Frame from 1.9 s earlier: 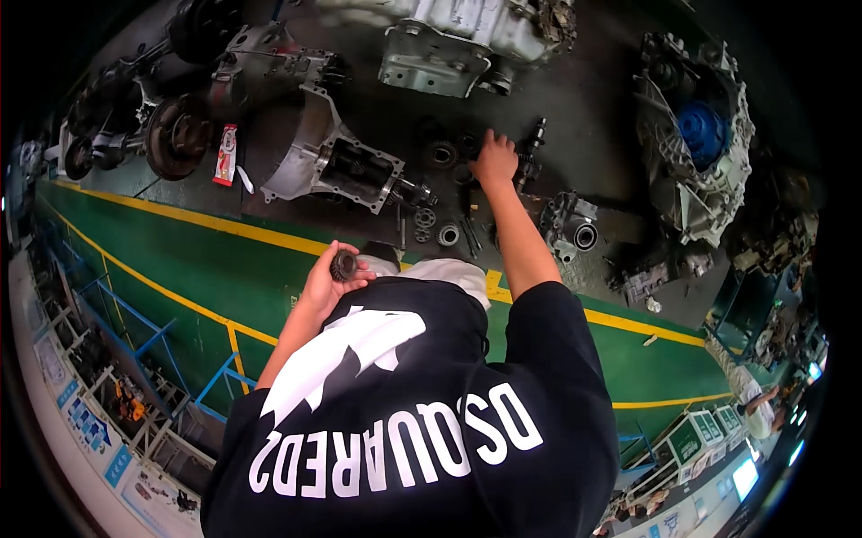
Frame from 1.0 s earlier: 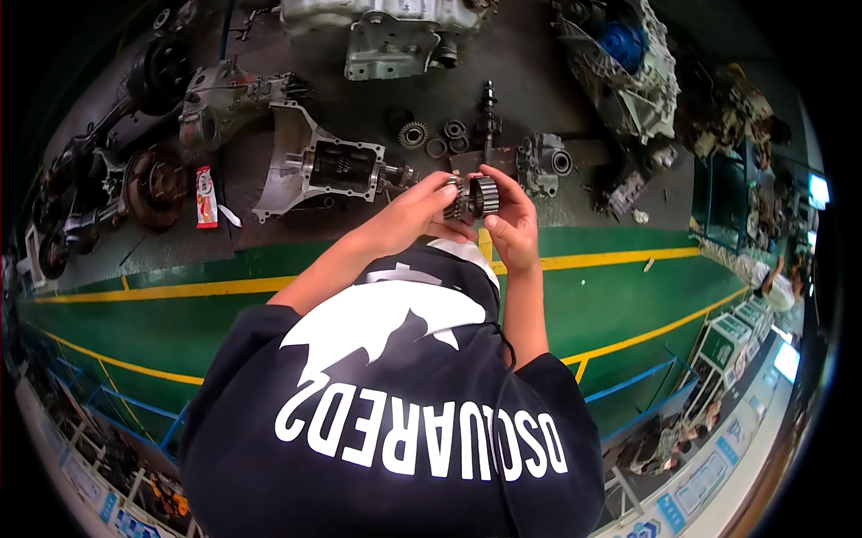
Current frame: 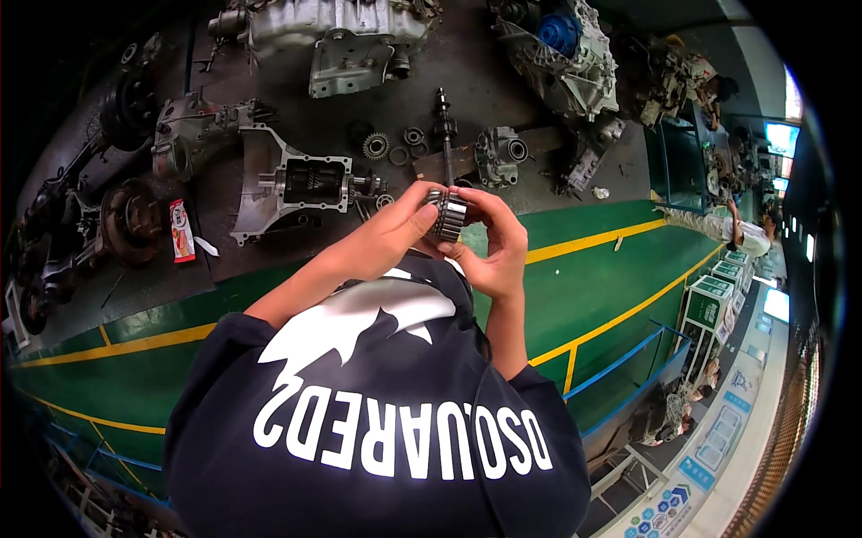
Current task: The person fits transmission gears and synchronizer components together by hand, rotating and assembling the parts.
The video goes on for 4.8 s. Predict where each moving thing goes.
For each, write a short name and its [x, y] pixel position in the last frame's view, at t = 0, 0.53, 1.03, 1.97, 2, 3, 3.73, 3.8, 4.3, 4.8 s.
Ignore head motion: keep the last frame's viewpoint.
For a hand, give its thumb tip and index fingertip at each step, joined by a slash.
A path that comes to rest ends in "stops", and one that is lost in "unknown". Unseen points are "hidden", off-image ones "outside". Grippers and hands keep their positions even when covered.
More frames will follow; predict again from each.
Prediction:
helical transmission gear: [436, 215] [455, 227] [465, 212] [469, 234] [463, 223] [331, 241] [299, 243] [302, 236] [306, 244] [314, 245]
splined synchronizer hub: [453, 218] [477, 227] [488, 205] [474, 210] [468, 203] [334, 231] [298, 233] [300, 226] [304, 236] [320, 237]
left hand: [433, 199]/[451, 201] [462, 260]/[487, 185] [486, 254]/[488, 164] [441, 239]/[459, 196] [437, 229]/[453, 178] [315, 223]/[331, 217] [279, 232]/[289, 216] [280, 225]/[292, 211] [286, 231]/[295, 222] [288, 226]/[306, 218]
right hand: [447, 242]/[463, 194] [485, 243]/[494, 201] [453, 237]/[503, 175] [480, 239]/[494, 201] [474, 233]/[487, 192] [358, 243]/[342, 224] [433, 223]/[432, 217] [444, 229]/[443, 224] [463, 239]/[461, 233] [389, 232]/[380, 206]

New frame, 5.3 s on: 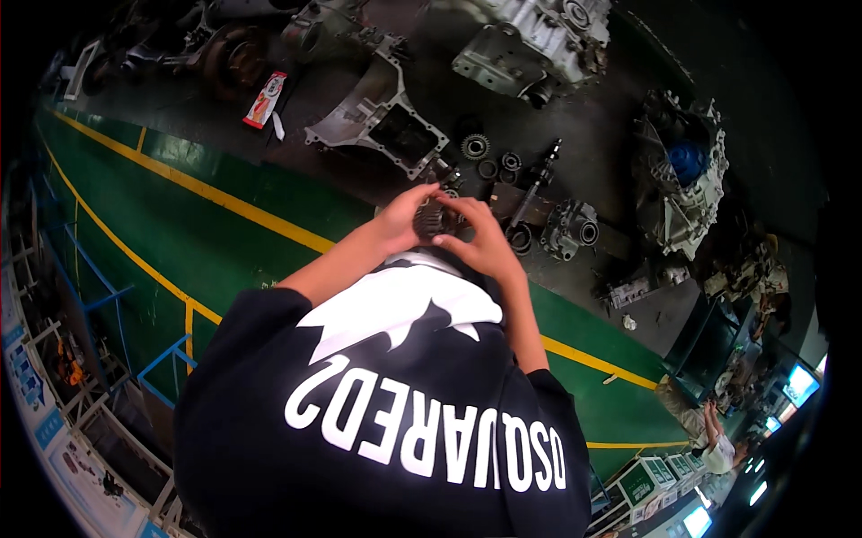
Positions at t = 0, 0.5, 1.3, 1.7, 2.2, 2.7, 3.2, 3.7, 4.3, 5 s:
helical transmission gear: [428, 221] [379, 276] [353, 288] [385, 244] [517, 245] [497, 229] [448, 224] [420, 223] [416, 194] hidden
splined synchronizer hub: [444, 219] [385, 267] [359, 280] [390, 237] [529, 246] [511, 233] [466, 225] [436, 222] [429, 195] [483, 197]
synchronizer sleeve ring: [466, 128] [466, 128] [468, 122] [508, 176] [593, 257] [560, 243] [455, 229] [410, 220] [390, 193] [470, 202]
left hand: [429, 186]/[445, 200] [376, 256]/[378, 250] [346, 272]/[348, 267] [380, 219]/[388, 220] [522, 224]/[535, 222] [509, 230]/[517, 215] [454, 209]/[472, 203] [423, 194]/[449, 201] [412, 165]/[441, 166] [455, 154]/[494, 169]
right hand: [438, 242]/[441, 201] [468, 129]/[486, 122] [456, 130]/[467, 111] [517, 185]/[508, 165] [572, 272]/[596, 222] [526, 272]/[577, 217] [449, 262]/[454, 175] [411, 251]/[437, 188] [394, 227]/[432, 148] [450, 225]/[548, 173]

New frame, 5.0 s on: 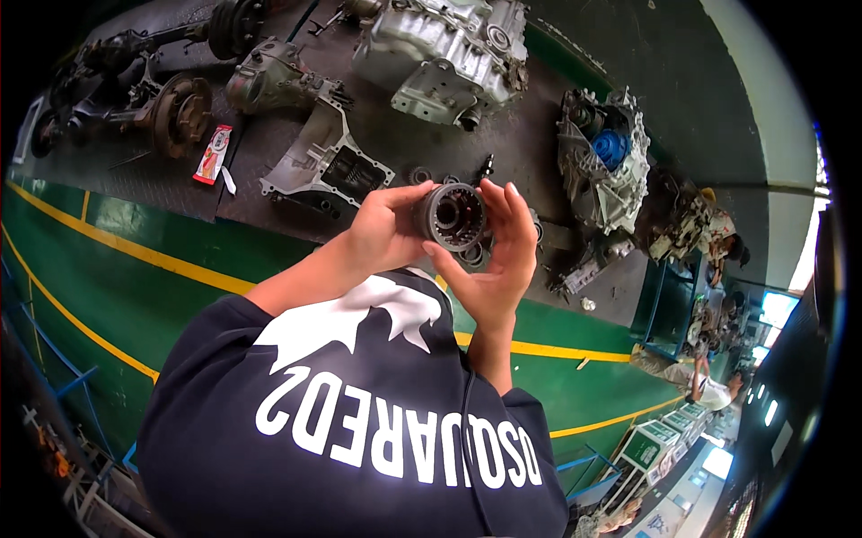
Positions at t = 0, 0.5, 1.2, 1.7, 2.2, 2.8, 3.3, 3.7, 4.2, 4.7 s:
helical transmission gear: hidden hidden hidden hidden [438, 223] [464, 235] [461, 242] [459, 255] [465, 246] [466, 238]
splined synchronizer hub: [451, 215] [467, 233] [466, 242] [466, 243] hidden hidden hidden hidden hidden hidden
synchronizer sleeve ring: [455, 217] [479, 237] [476, 244] [465, 243] [453, 219] [467, 227] [467, 235] [466, 242] [469, 233] [469, 226]
left hand: [422, 183]/[457, 190] [447, 191]/[486, 208] [447, 206]/[486, 216] [442, 189]/[493, 216] [426, 188]/[466, 190] [449, 241]/[457, 208] [453, 249]/[458, 217] [446, 269]/[459, 217] [451, 262]/[456, 224] [462, 251]/[456, 216]
right hand: [433, 242]/[508, 184] [455, 266]/[541, 207] [455, 272]/[527, 221] [443, 272]/[510, 221] [426, 256]/[467, 198] [485, 238]/[483, 208] [479, 249]/[484, 212] [458, 269]/[489, 229] [465, 261]/[477, 238] [470, 251]/[477, 230]

